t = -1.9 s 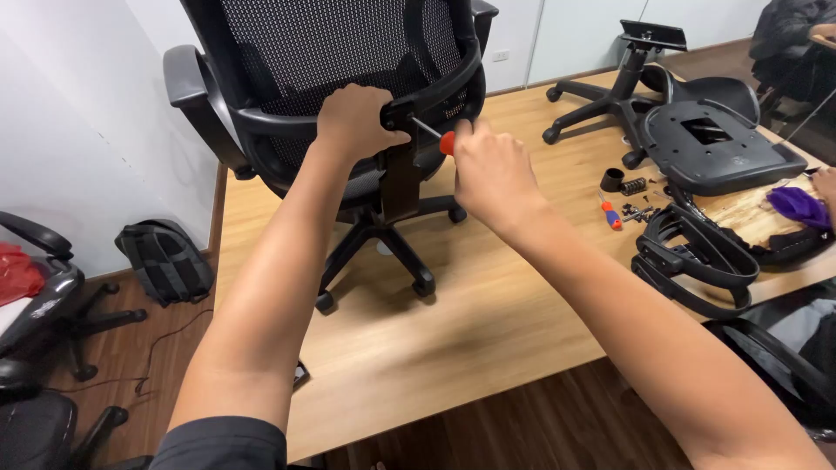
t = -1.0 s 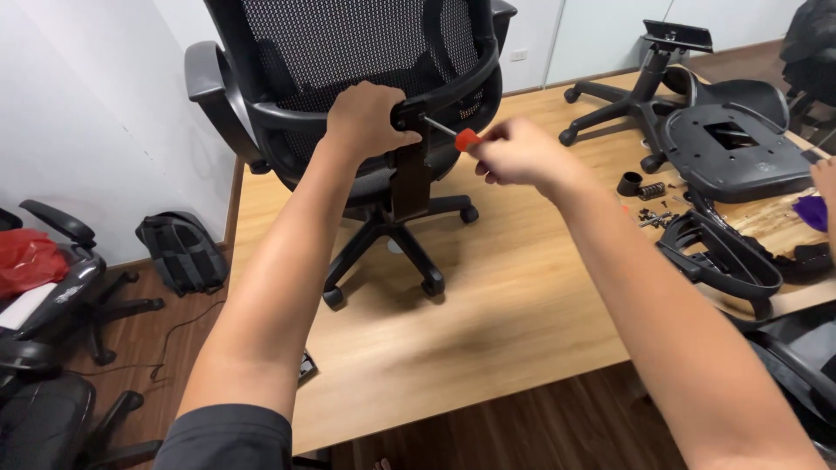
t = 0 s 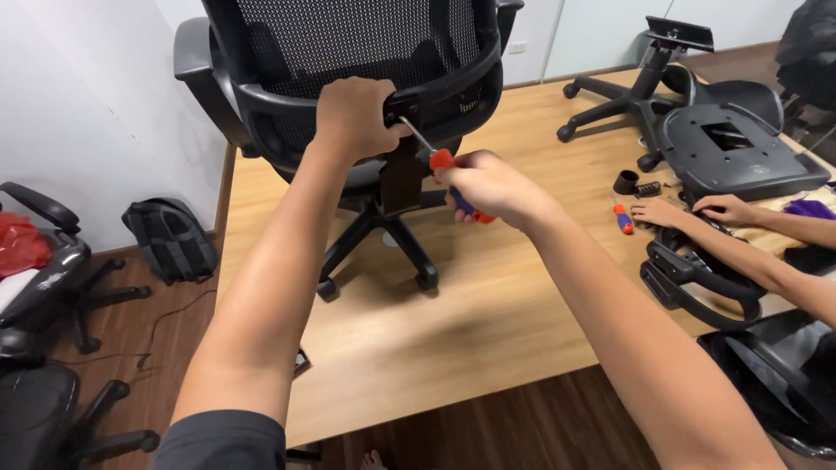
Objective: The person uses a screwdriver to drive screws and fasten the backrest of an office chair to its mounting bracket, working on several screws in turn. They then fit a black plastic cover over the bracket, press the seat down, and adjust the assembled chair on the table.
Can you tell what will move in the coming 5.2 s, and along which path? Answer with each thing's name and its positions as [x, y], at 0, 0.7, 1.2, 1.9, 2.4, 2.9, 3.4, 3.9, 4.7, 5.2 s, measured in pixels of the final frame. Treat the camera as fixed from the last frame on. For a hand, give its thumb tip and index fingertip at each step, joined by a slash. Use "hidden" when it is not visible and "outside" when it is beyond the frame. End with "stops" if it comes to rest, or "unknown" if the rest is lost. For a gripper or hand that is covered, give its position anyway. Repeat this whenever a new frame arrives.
large orange and blue screwdriver: [444, 163] [344, 142] [324, 159] [364, 176] [371, 169] [367, 172] [367, 167] [364, 158] [359, 151] [362, 147]
left hand: [406, 130]/[384, 113] [329, 150]/[358, 165] [317, 170]/[329, 183] [364, 181]/[356, 195] [370, 171]/[369, 192] [364, 176]/[363, 195] [364, 171]/[360, 191] [365, 192]/[357, 170] [353, 209]/[336, 174] [363, 192]/[327, 185]
right hand: [440, 173]/[439, 179] [338, 137]/[330, 155] [399, 123]/[388, 80] [394, 132]/[395, 98] [391, 131]/[393, 97] [392, 130]/[400, 102] [393, 130]/[402, 103] [392, 128]/[399, 101] [374, 112]/[393, 97] [370, 124]/[395, 94]

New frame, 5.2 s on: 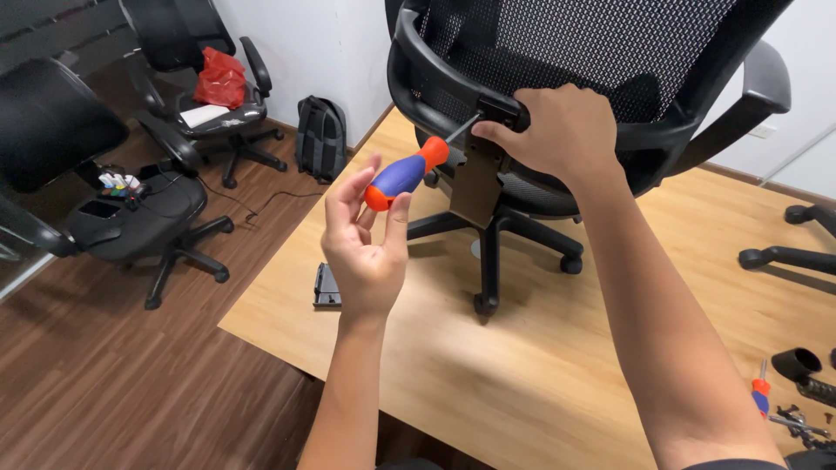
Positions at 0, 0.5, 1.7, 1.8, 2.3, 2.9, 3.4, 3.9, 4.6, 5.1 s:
large orange and blue screwdriver: [431, 154] [428, 154] [431, 162] [429, 162] [431, 158] [434, 157] [432, 159] [439, 171] [435, 163] [438, 171]
left hand: [405, 197]/[375, 171] [396, 209]/[391, 172] [393, 206]/[372, 175] [386, 216]/[358, 173] [387, 219]/[383, 180] [385, 215]/[380, 174] [395, 207]/[392, 191] [399, 229]/[412, 202] [393, 221]/[412, 184] [421, 204]/[415, 180]
right hand: [474, 134]/[523, 118] [472, 133]/[527, 127] [471, 128]/[532, 146] [472, 133]/[531, 146] [475, 139]/[527, 142] [481, 141]/[530, 133] [480, 139]/[527, 130] [482, 123]/[524, 125] [472, 126]/[532, 143] [475, 131]/[532, 143]

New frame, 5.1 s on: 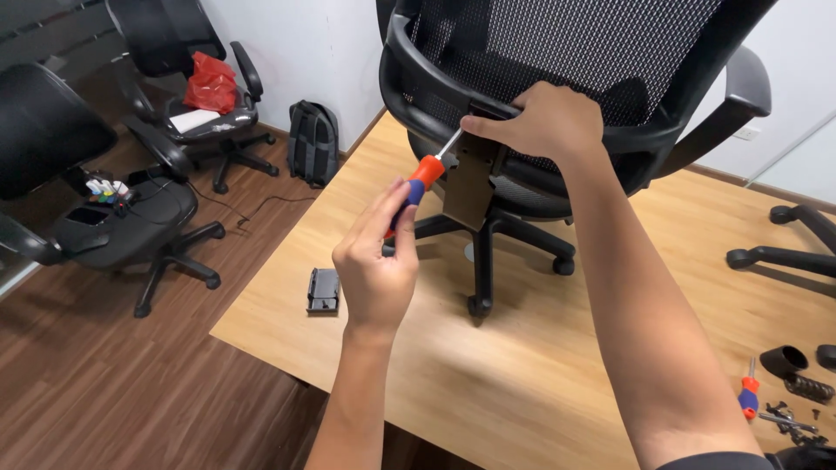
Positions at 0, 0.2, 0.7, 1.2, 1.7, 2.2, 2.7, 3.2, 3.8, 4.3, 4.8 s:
large orange and blue screwdriver: [427, 172] [425, 169] [432, 176] [430, 166] [430, 172] [413, 188] [413, 183] [394, 184] [346, 261] [359, 297] [366, 298]
left hand: [411, 206]/[404, 181] [404, 203]/[378, 180] [424, 220]/[406, 191] [421, 211]/[393, 180] [405, 208]/[395, 183] [400, 206]/[399, 198] [407, 207]/[391, 187] [371, 216]/[371, 218] [319, 287]/[317, 284] [328, 312]/[327, 310] [340, 319]/[344, 321]
right hand: [465, 133]/[522, 144] [466, 129]/[523, 143] [467, 133]/[523, 144] [475, 120]/[515, 124] [450, 130]/[420, 156] [417, 117]/[443, 153] [413, 116]/[443, 151] [382, 147]/[395, 166] [320, 256]/[330, 264] [340, 294]/[345, 300] [348, 294]/[351, 300]

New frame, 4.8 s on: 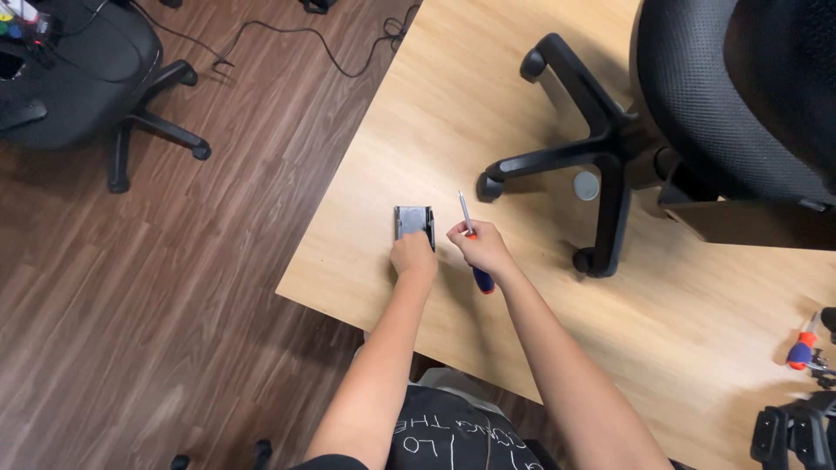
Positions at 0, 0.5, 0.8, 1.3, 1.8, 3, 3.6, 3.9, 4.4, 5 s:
large orange and blue screwdriver: [473, 240] [478, 239] [493, 238] [617, 232] [796, 332] outside outside outside outside outside
small black screw: hidden hidden [454, 226] [570, 207] [731, 273] outside outside outside outside outside
small black screw: hidden hidden hidden [570, 219] [735, 299] outside outside outside outside outside
left hand: [419, 245]/[422, 247] [423, 252]/[419, 243] [458, 231]/[450, 216] [567, 228]/[566, 196] [724, 290]/[725, 261] outside outside outside outside outside
right hand: [450, 234]/[452, 239] [454, 231]/[455, 235] [464, 226]/[463, 232] [573, 228]/[566, 208] [739, 314]/[727, 294] outside outside outside outside outside

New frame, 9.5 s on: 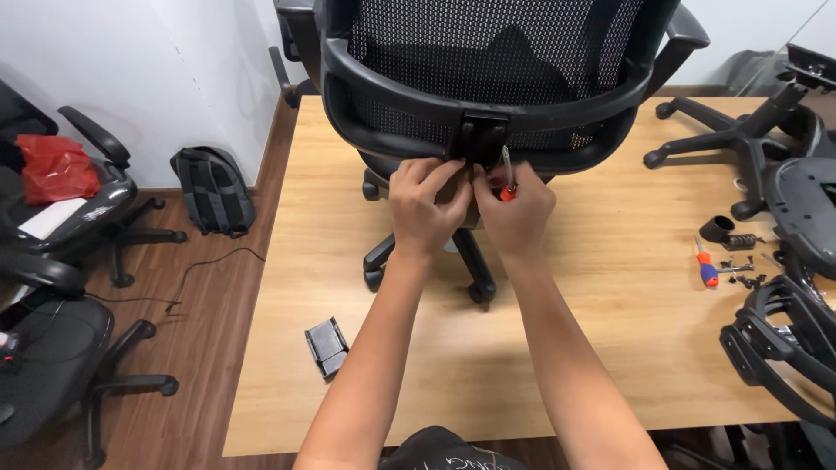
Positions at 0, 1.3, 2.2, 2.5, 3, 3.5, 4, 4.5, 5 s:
large orange and blue screwdriver: [508, 191] [521, 231] [512, 239] [512, 236] [515, 236] [516, 235] [515, 231] [508, 228] [512, 223]
left hand: [466, 176]/[461, 161] [463, 185]/[467, 156] [484, 181]/[457, 131] [485, 180]/[459, 133] [484, 182]/[463, 138] [483, 183]/[463, 143] [494, 181]/[515, 207] [504, 177]/[511, 186] [502, 172]/[519, 181]
right hand: [477, 167]/[494, 176] [507, 233]/[513, 209] [517, 220]/[488, 209] [518, 216]/[488, 205] [520, 219]/[491, 207] [522, 217]/[492, 205] [525, 216]/[499, 214] [509, 235]/[498, 240] [517, 222]/[490, 234]

